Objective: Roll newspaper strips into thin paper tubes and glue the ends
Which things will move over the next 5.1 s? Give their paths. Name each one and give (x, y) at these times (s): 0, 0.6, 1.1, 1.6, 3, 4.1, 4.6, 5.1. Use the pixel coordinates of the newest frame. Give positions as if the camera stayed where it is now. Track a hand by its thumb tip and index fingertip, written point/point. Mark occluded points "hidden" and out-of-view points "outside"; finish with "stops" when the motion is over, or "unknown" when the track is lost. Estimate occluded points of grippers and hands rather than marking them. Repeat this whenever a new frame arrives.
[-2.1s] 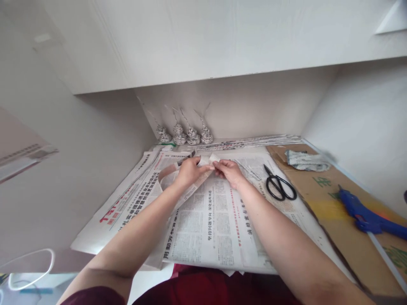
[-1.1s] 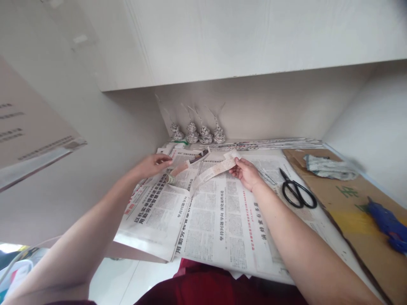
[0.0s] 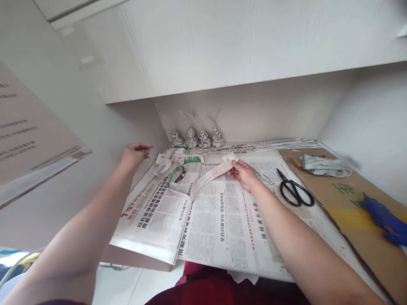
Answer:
green patterned paper strip: (193, 191) (193, 194) (192, 192) (190, 191) (213, 192) (198, 208) (198, 212) (200, 213)
pale newspaper strip: (162, 161) (155, 156) (157, 166) (147, 178) stops
left hand: (150, 149)/(151, 146) (133, 166)/(140, 163) (150, 180)/(152, 177) (186, 168)/(185, 170) (232, 174)/(231, 171) unknown
right hand: (231, 161)/(232, 165) (231, 161)/(232, 165) (231, 162)/(231, 165) (230, 163)/(231, 166) (226, 166)/(224, 167) (236, 159)/(235, 159) (232, 164)/(232, 163) (229, 166)/(229, 169)

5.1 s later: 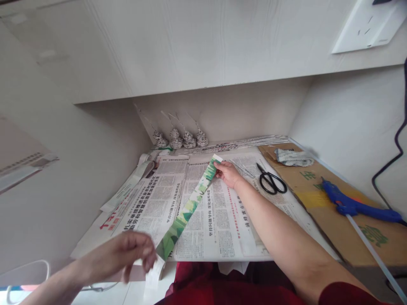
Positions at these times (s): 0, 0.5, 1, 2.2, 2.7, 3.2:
green patterned paper strip: (188, 212) (193, 213) (203, 214) (203, 217) (203, 215) (203, 211)
crumpled gray-white cloth: (294, 158) (294, 158) (294, 158) (285, 151) (271, 153) hidden
left hand: (158, 237)/(159, 249) (219, 170)/(217, 164) (215, 168)/(220, 169) stops
right hand: (213, 164)/(214, 166) (213, 163)/(213, 164) (221, 156)/(218, 164) (279, 139)/(284, 146) (272, 156)/(272, 156) unknown

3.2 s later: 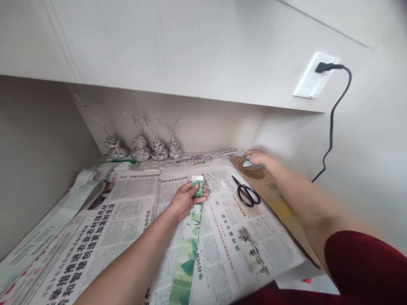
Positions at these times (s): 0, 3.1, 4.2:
green patterned paper strip: (188, 246) (187, 260) (192, 256)
left hand: (200, 185)/(204, 185) (199, 184)/(203, 185) (207, 189)/(207, 191)

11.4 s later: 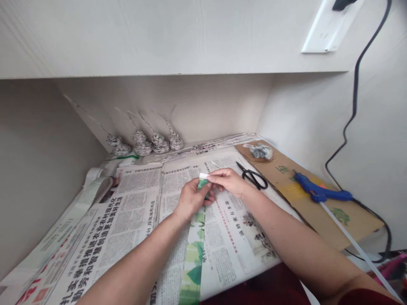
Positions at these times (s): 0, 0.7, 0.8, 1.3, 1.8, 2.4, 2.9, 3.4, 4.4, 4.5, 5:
left hand: (213, 183)/(213, 186) (213, 185)/(213, 186) (213, 185)/(213, 186) (214, 185)/(214, 186) (214, 186)/(215, 185) (209, 181)/(211, 187) (211, 182)/(211, 187) (210, 181)/(211, 186) (211, 183)/(209, 183) (207, 181)/(202, 177) (209, 185)/(210, 178)
right hand: (208, 178)/(205, 179) (208, 177)/(207, 179) (208, 178)/(208, 179) (207, 177)/(210, 180) (209, 175)/(211, 179) (208, 178)/(208, 181) (207, 178)/(208, 181) (208, 176)/(209, 181) (207, 177)/(209, 179) (208, 175)/(210, 178) (213, 169)/(211, 173)

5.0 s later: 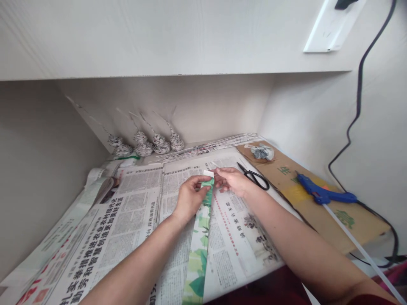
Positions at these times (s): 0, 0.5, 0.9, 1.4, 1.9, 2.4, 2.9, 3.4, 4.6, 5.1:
left hand: (210, 187)/(211, 179) (210, 187)/(212, 180) (210, 188)/(213, 180) (210, 189)/(212, 181) (210, 189)/(212, 180) (210, 189)/(212, 181) (210, 189)/(212, 181) (211, 190)/(213, 182) (212, 184)/(213, 189) (211, 184)/(213, 188)
right hand: (213, 170)/(211, 174) (212, 175)/(211, 177) (212, 176)/(212, 177) (211, 176)/(213, 179) (211, 176)/(212, 179) (212, 177)/(212, 178) (211, 177)/(213, 179) (210, 177)/(213, 179) (209, 182)/(208, 183) (210, 175)/(208, 179)

